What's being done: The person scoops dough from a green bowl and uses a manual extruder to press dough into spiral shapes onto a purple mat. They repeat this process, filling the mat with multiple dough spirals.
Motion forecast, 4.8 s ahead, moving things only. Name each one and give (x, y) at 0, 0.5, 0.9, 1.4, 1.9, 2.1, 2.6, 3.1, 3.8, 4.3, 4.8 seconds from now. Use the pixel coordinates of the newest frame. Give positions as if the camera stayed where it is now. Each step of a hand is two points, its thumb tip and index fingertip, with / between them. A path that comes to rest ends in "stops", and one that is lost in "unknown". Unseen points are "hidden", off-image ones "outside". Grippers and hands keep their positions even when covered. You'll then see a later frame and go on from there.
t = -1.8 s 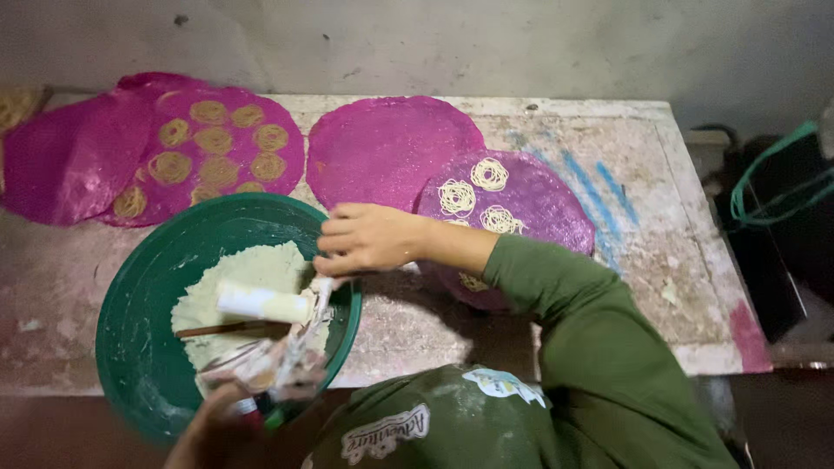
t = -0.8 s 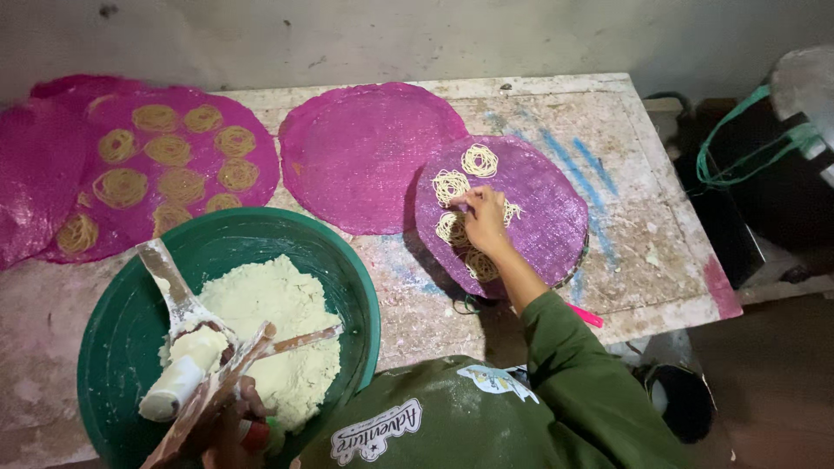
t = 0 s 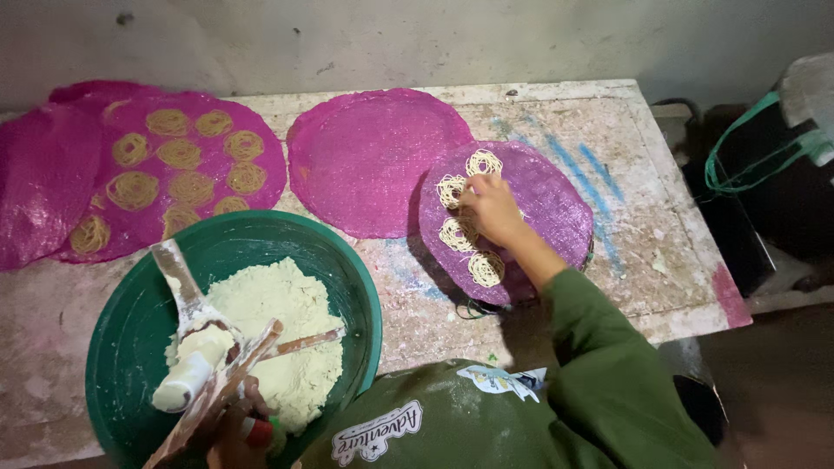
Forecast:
wooden dough extruder press: (214, 370) (219, 369) (211, 373) (113, 415) (117, 406) (112, 411) (83, 408) (194, 346) (104, 348) (186, 336) (23, 379)
wooden stick spatula: (294, 345) (294, 345) (294, 345) (294, 345) (222, 302) (204, 336) (259, 364) (234, 295) (217, 312) (249, 294) (241, 348)
pale dough spiral: (474, 198) (493, 213) (517, 220) hidden hidden hidden hidden hidden hidden hidden hidden
left hand: (272, 375)/(265, 358) (276, 357)/(265, 341) (261, 377)/(247, 360) (149, 405)/(114, 402) (166, 390)/(136, 390) (157, 391)/(129, 391) (132, 385)/(78, 384) (235, 349)/(174, 315) (141, 347)/(92, 332) (199, 344)/(113, 323) (102, 385)/(101, 367)
right hand: (463, 206)/(458, 200) (490, 218)/(490, 201) (510, 218)/(508, 206) (289, 297)/(249, 288) (267, 297)/(261, 293) (257, 322)/(249, 313) (288, 347)/(284, 354) (238, 326)/(237, 316) (247, 319)/(208, 313) (238, 312)/(239, 304) (239, 324)/(203, 311)

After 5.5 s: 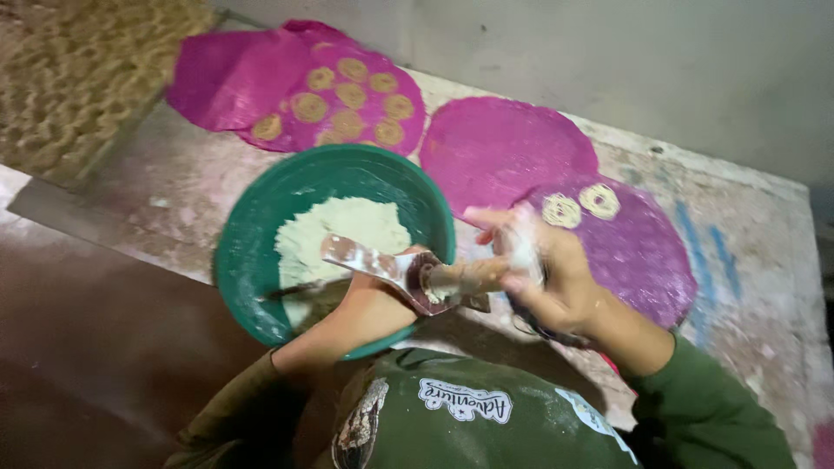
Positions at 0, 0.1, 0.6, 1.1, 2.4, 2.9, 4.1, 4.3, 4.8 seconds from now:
wooden dough extruder press: (440, 276) (468, 298) (623, 276) (640, 267) (633, 250) (648, 262) (664, 225) (664, 224) (687, 225)
left hand: (443, 306)/(438, 276) (480, 321)/(480, 287) (610, 319)/(610, 278) (563, 180)/(581, 194) (575, 204)/(592, 227) (578, 192)/(598, 197) (588, 150)/(608, 169) (596, 152)/(629, 167) (601, 216)/(597, 217)
right hand: (505, 280)/(487, 233) (521, 319)/(508, 276) (705, 319)/(636, 332) (689, 288)/(666, 333) (681, 269)/(668, 304) (700, 284)/(669, 314) (706, 241)/(698, 275) (704, 242)/(697, 272) (722, 255)/(706, 280)

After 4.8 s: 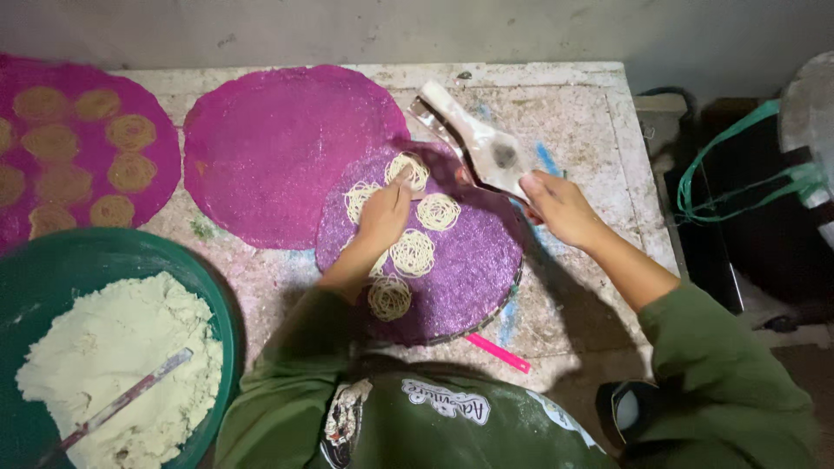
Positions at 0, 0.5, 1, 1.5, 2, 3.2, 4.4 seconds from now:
wooden dough extruder press: (489, 156) (456, 271) (453, 264) (457, 255) (467, 232) (78, 431) outside
wooden stick spatula: (117, 404) (117, 404) (117, 404) (117, 404) (117, 404) hidden (69, 351)
left hand: (409, 174)/(416, 169) (352, 208)/(377, 227) (349, 208)/(374, 227) (362, 200)/(392, 212) (401, 248)/(407, 240) outside/(54, 446) outside
right hand: (525, 181)/(524, 207) (498, 281)/(505, 301) (489, 281)/(494, 282) (496, 274)/(509, 282) (501, 259)/(509, 264) (132, 372)/(115, 348) (127, 333)/(115, 324)

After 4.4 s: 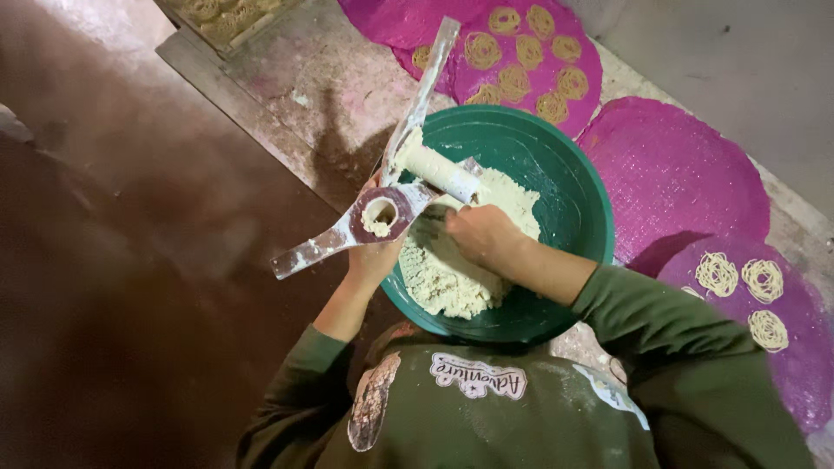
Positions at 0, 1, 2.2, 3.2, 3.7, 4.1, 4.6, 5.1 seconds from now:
wooden dough extruder press: (388, 202) (449, 211) (425, 198) (442, 202) (405, 155) (411, 147) (503, 223) (625, 417)
wooden stick spatula: (450, 216) (525, 204) (514, 212) (511, 213) (464, 220) (468, 211) (455, 244) (442, 275)
left hand: (412, 211)/(395, 181) (459, 233)/(461, 188) (441, 206)/(441, 159) (457, 225)/(461, 178) (416, 175)/(408, 143) (419, 174)/(402, 127) (476, 266)/(503, 247) (626, 403)/(642, 366)
right hand: (465, 230)/(459, 216) (540, 223)/(526, 211) (543, 228)/(530, 213) (490, 230)/(488, 214) (480, 233)/(465, 201) (484, 225)/(468, 195) (635, 212)/(602, 133) (681, 464)/(724, 464)

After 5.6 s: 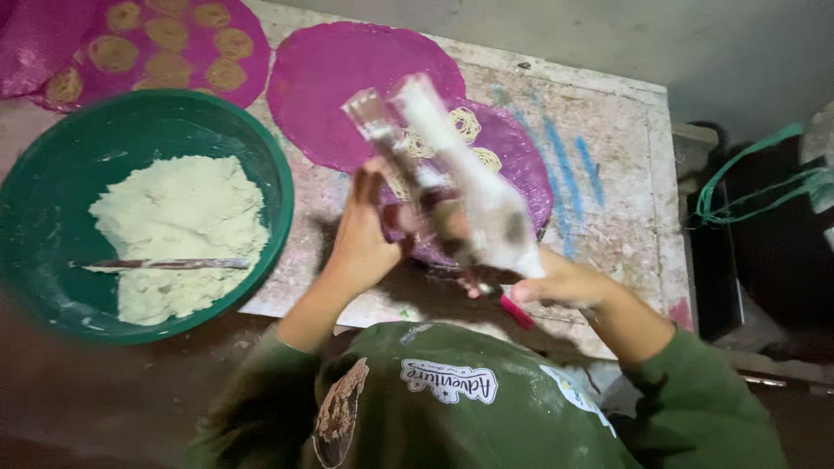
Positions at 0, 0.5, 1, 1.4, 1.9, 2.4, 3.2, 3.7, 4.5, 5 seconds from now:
wooden dough extruder press: (469, 219) (597, 190) (500, 242) (505, 199) (507, 193) (505, 187) (540, 180) (588, 229) (573, 209) (501, 209)
pale dough spiral: hidden hidden hidden hidden (466, 222) (466, 222) (471, 225) (452, 224) (237, 201) hidden
left hand: (404, 234)/(385, 190) (379, 213)/(366, 190) (402, 152)/(455, 129) (436, 138)/(442, 122) (431, 122)/(440, 128) (434, 112)/(445, 115) (447, 240)/(478, 207) (445, 232)/(458, 212) (250, 195)/(252, 159) (411, 127)/(437, 131)
right hand: (515, 295)/(472, 246) (612, 256)/(564, 222) (551, 258)/(524, 282) (555, 213)/(538, 261) (542, 213)/(547, 256) (542, 207)/(543, 243) (578, 216)/(542, 227) (618, 278)/(562, 260) (604, 256)/(550, 236) (547, 213)/(533, 255)

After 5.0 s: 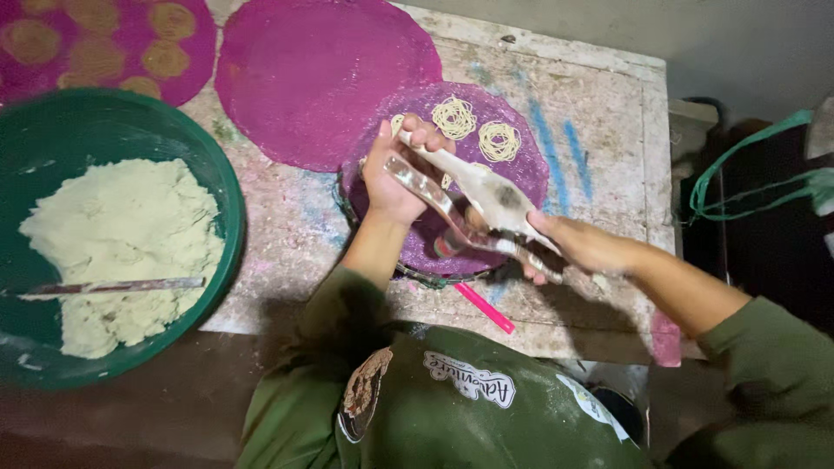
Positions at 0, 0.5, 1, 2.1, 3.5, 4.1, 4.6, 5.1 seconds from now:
wooden dough extruder press: (482, 211) (479, 197) (484, 189) (476, 226) (523, 198) (551, 204) (534, 181) (540, 184)
left hand: (379, 121)/(408, 126) (385, 123)/(401, 138) (385, 112)/(403, 128) (356, 143)/(392, 157) (447, 137)/(476, 145) (475, 200)/(483, 197) (456, 91)/(472, 120) (459, 99)/(474, 122)
right hand: (533, 214)/(518, 256) (520, 204)/(527, 242) (523, 201)/(532, 233) (525, 230)/(527, 275) (560, 219)/(567, 247) (588, 229)/(577, 257) (570, 197)/(567, 215) (574, 198)/(574, 222)

